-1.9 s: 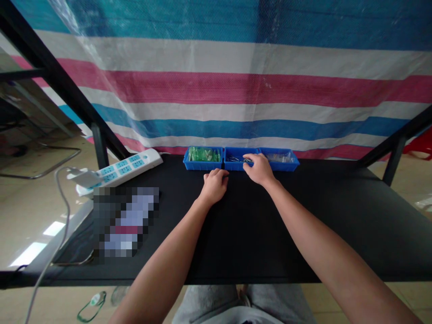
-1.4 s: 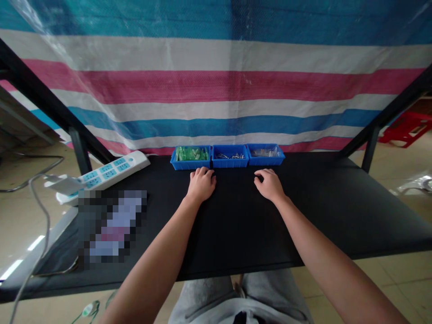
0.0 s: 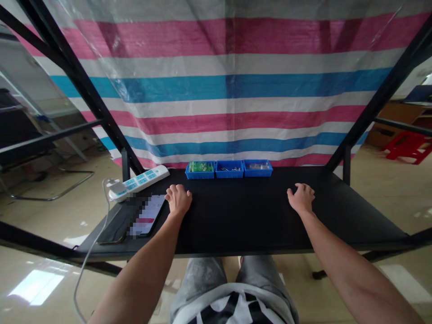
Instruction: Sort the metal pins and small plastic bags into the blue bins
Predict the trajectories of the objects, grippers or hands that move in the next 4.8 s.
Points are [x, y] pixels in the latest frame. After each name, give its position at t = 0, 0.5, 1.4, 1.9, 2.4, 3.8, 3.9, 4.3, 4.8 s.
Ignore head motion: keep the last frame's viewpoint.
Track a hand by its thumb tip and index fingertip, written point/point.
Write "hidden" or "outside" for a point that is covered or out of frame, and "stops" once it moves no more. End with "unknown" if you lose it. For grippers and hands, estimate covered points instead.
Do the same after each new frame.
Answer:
blue plastic bin: [200, 170] [200, 170] [200, 170] [200, 170] [200, 170] [199, 177] [198, 180] [212, 194] [232, 186]
bunch of small green plastic bags: [200, 167] [200, 167] [200, 167] [200, 167] [200, 167] [199, 174] [198, 177] [213, 191] [232, 185]
left hand: [188, 191]/[182, 189] [186, 188]/[187, 191] [205, 178]/[205, 180] [212, 185]/[211, 188] [216, 184]/[215, 186] [188, 179]/[187, 179] [185, 183]/[185, 182] [199, 195]/[200, 192] [222, 187]/[216, 188]
right hand: [290, 189]/[295, 185] [311, 184]/[311, 187] [266, 175]/[265, 178] [254, 184]/[257, 190] [254, 190]/[256, 195] [236, 190]/[243, 194] [236, 191]/[242, 195] [229, 190]/[232, 195] [241, 182]/[245, 181]

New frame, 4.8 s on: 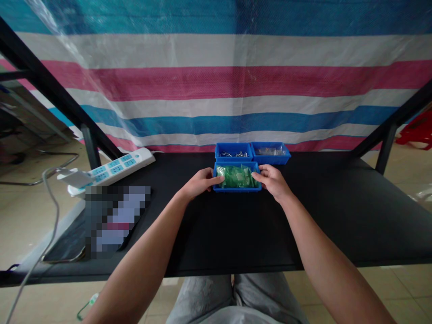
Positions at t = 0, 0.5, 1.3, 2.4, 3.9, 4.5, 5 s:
blue plastic bin: [237, 177] [239, 174] [239, 172] [242, 168] [190, 156] [194, 155] [194, 155]
bunch of small green plastic bags: [237, 176] [239, 177] [235, 187] [244, 198] stops
left hand: [225, 179]/[217, 180] [228, 184]/[213, 179] [212, 190]/[215, 183] [216, 177]/[217, 176] [172, 156]/[170, 159] [173, 149]/[168, 149] [225, 165]/[228, 157]
right hand: [251, 174]/[255, 171] [250, 182]/[260, 172] [260, 169]/[257, 164] [260, 176]/[262, 159] [274, 185]/[277, 180] [262, 184]/[256, 180] [261, 171]/[258, 169]

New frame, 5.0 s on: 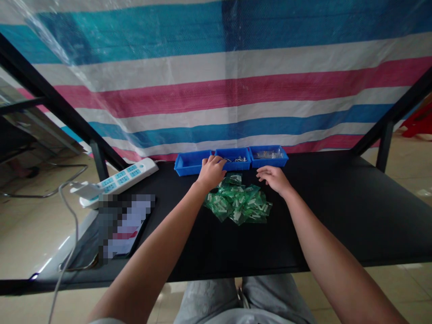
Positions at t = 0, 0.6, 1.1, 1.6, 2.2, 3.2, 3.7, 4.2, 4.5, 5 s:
blue plastic bin: [233, 159] [235, 152] [243, 170] [242, 170] [237, 173] [231, 177] [230, 176] [231, 178] [234, 176] [238, 170]
bunch of metal pins: [236, 159] [240, 153] [249, 174] [248, 175] [243, 180] [243, 191] [243, 193] [243, 197] [242, 199] [238, 199]
left hand: [224, 171]/[227, 162] [227, 163]/[229, 162] [233, 180]/[236, 179] [227, 180]/[232, 181] [219, 181]/[215, 163] [246, 206]/[243, 182] [246, 206]/[243, 183] [244, 210]/[244, 189] stops
right hand: [259, 175]/[257, 173] [265, 163]/[260, 166] [259, 173]/[258, 174] [260, 176]/[257, 169] [254, 186]/[254, 170] [249, 194]/[250, 172] [248, 195]/[250, 171] [249, 193]/[252, 170] [250, 188]/[254, 169] [253, 184]/[259, 166]

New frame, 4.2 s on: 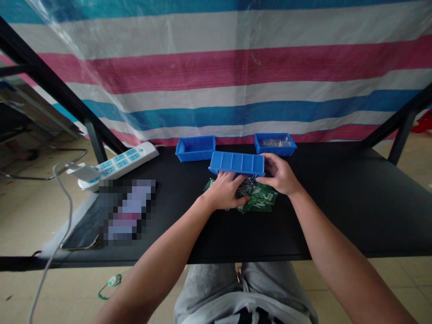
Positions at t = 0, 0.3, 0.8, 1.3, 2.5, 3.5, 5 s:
blue plastic bin: [237, 164] [240, 162] [244, 156] [260, 143] [234, 145] stops
left hand: [247, 198]/[248, 177] [248, 200]/[248, 178] [248, 197]/[247, 176] [224, 167]/[227, 161] [215, 158]/[216, 152] [209, 161]/[205, 147] [215, 163]/[217, 159]
right hand: [255, 181]/[258, 157] [255, 176]/[260, 156] [258, 171]/[265, 153] [273, 155]/[280, 143] [250, 137]/[253, 138] [254, 151]/[253, 153] [293, 154]/[298, 152]

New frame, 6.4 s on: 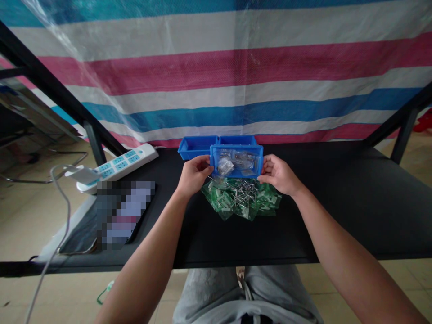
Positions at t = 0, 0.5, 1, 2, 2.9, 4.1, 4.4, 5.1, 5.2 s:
blue plastic bin: [236, 161] [238, 162] [240, 163] [242, 164] [290, 145] [274, 146] stops
bunch of small clear plastic bags: [236, 163] [238, 168] [238, 178] [237, 186] stops
left hand: [216, 168]/[214, 162] [216, 172]/[211, 168] [215, 174]/[213, 171] [212, 168]/[212, 168] [219, 171]/[213, 149] [196, 159]/[187, 146] [195, 159]/[180, 146] [226, 260]/[232, 229] [227, 264]/[234, 236]
right hand: [255, 180]/[261, 166] [256, 177]/[263, 168] [260, 178]/[263, 173] [266, 171]/[268, 174] [309, 153]/[302, 156] [294, 144]/[296, 144] [278, 149]/[281, 145] [261, 209]/[259, 178] [260, 206]/[258, 177]

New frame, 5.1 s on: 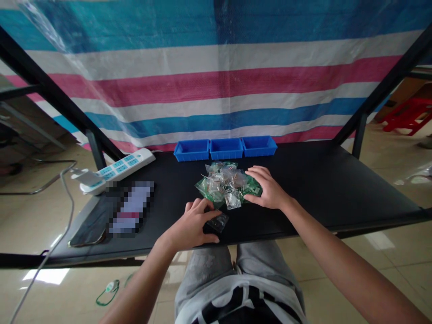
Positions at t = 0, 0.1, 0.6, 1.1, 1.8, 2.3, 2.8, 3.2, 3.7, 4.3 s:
bunch of metal pins: [231, 186] [231, 186] [230, 188] [230, 189] [229, 185] [229, 183] [228, 179] [229, 175] [228, 171] [226, 167]
bunch of small clear plastic bags: [225, 181] [225, 181] [231, 183] [229, 184] [228, 182] [229, 180] [227, 178] [228, 173] [228, 171] [225, 169]
left hand: [217, 240]/[222, 216] [218, 244]/[224, 222] [228, 195]/[231, 191] [227, 206]/[227, 169] [228, 202]/[228, 173] [227, 191]/[227, 173] [226, 183]/[226, 171] [226, 180]/[225, 168] [225, 176]/[221, 167] [223, 172]/[219, 169]
right hand: [245, 198]/[243, 173] [244, 196]/[242, 172] [237, 194]/[236, 171] [233, 213]/[229, 172] [230, 205]/[229, 173] [228, 192]/[230, 171] [228, 185]/[230, 171] [230, 180]/[231, 167] [228, 175]/[232, 166] [228, 170]/[234, 164]

